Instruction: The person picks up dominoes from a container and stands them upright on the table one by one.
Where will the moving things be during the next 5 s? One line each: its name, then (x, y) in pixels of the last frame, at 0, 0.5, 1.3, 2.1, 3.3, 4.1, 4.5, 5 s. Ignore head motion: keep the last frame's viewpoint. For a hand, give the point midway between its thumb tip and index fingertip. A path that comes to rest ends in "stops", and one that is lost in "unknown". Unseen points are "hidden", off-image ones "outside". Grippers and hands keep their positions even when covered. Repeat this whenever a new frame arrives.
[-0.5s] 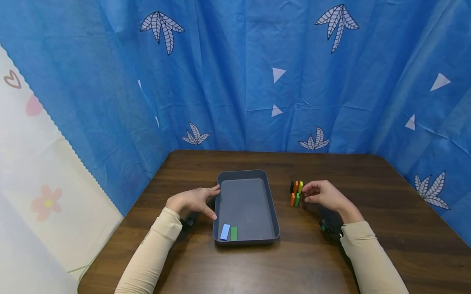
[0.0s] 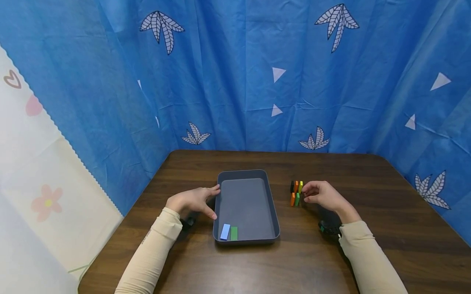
right hand: (306, 198) (305, 198) (305, 199) (304, 199) (302, 185) (256, 185) (233, 194) (222, 214)

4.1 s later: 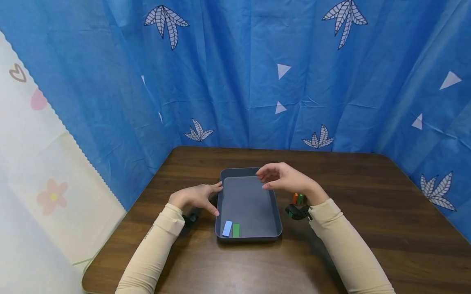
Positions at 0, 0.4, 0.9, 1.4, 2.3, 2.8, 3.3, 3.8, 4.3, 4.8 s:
right hand: (260, 183) (236, 191) (225, 211) (224, 223) (226, 228) (227, 227) (228, 229) (230, 231) (229, 228) (229, 224)

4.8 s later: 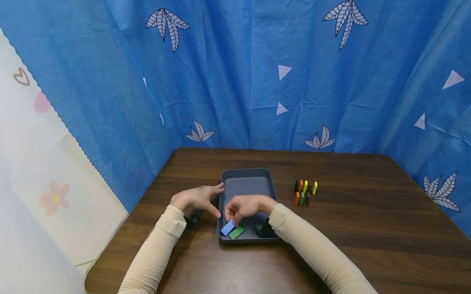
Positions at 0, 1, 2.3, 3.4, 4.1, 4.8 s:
light blue domino: (228, 228) (233, 212) (264, 185) (301, 181) (314, 186) (315, 191)
right hand: (230, 226) (235, 213) (265, 183) (303, 179) (315, 184) (317, 190)

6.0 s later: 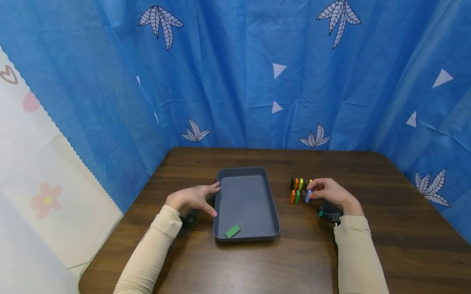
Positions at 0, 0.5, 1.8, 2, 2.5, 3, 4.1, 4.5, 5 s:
right hand: (309, 195) (309, 195) (312, 194) (316, 187) (307, 174) (274, 179) (232, 219) (233, 226) (236, 229)

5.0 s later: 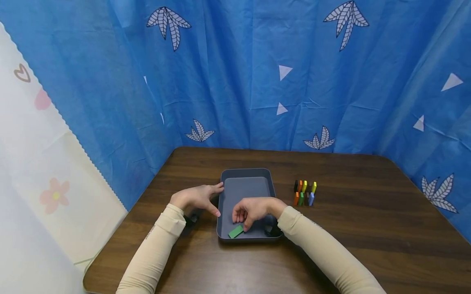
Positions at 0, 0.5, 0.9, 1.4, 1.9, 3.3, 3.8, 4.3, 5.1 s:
green domino: (235, 232) (235, 233) (235, 233) (237, 233) (241, 232) (242, 231) (244, 232) (245, 232) (245, 236)
right hand: (239, 230) (240, 232) (235, 233) (236, 236) (241, 233) (242, 231) (242, 225) (239, 230) (247, 238)

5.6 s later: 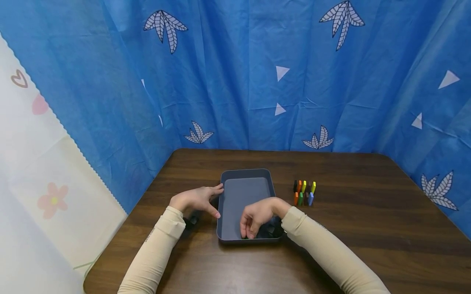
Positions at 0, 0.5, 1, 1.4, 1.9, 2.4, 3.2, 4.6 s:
green domino: (246, 238) (247, 238) (248, 238) (250, 237) (251, 220) (264, 202) (296, 187) (321, 191)
right hand: (248, 242) (249, 242) (248, 242) (246, 239) (248, 220) (262, 202) (295, 187) (323, 191)

